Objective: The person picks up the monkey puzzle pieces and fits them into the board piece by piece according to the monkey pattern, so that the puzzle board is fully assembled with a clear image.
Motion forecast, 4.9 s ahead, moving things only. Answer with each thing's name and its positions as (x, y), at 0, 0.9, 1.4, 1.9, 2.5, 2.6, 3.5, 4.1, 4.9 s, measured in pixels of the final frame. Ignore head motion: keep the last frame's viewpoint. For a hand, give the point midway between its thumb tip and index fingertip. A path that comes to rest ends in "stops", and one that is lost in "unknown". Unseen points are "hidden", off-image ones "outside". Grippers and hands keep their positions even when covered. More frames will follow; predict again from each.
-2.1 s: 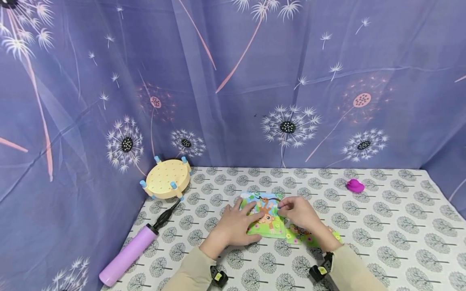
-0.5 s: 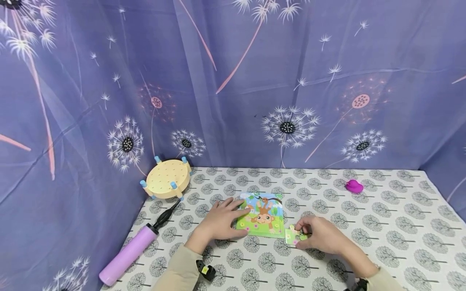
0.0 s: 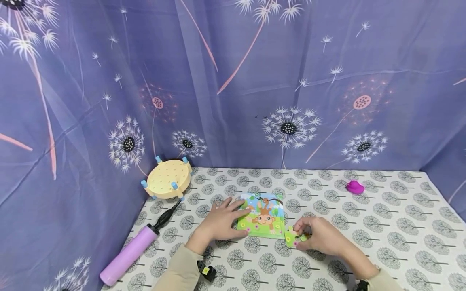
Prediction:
green puzzle piece with flowers: (293, 238) (261, 222) (247, 222) (246, 223) stops
green puzzle piece with pink flower: (312, 241) (312, 241) (312, 241) (312, 241) (312, 241) (312, 241) (312, 239) (312, 241) (291, 229)
right hand: (297, 240) (270, 220) (255, 221) (254, 221) (275, 217) (281, 217) (316, 239) (319, 241) (299, 226)

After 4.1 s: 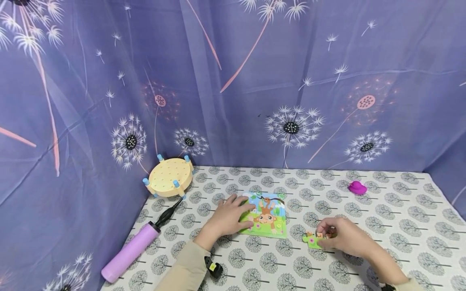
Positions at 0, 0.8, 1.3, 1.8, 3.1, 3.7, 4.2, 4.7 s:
green puzzle piece with pink flower: (314, 241) (292, 229) (270, 225) (262, 225) stops
right hand: (321, 241) (300, 226) (277, 221) (267, 220) (307, 220) (338, 239) (340, 243) (340, 237)

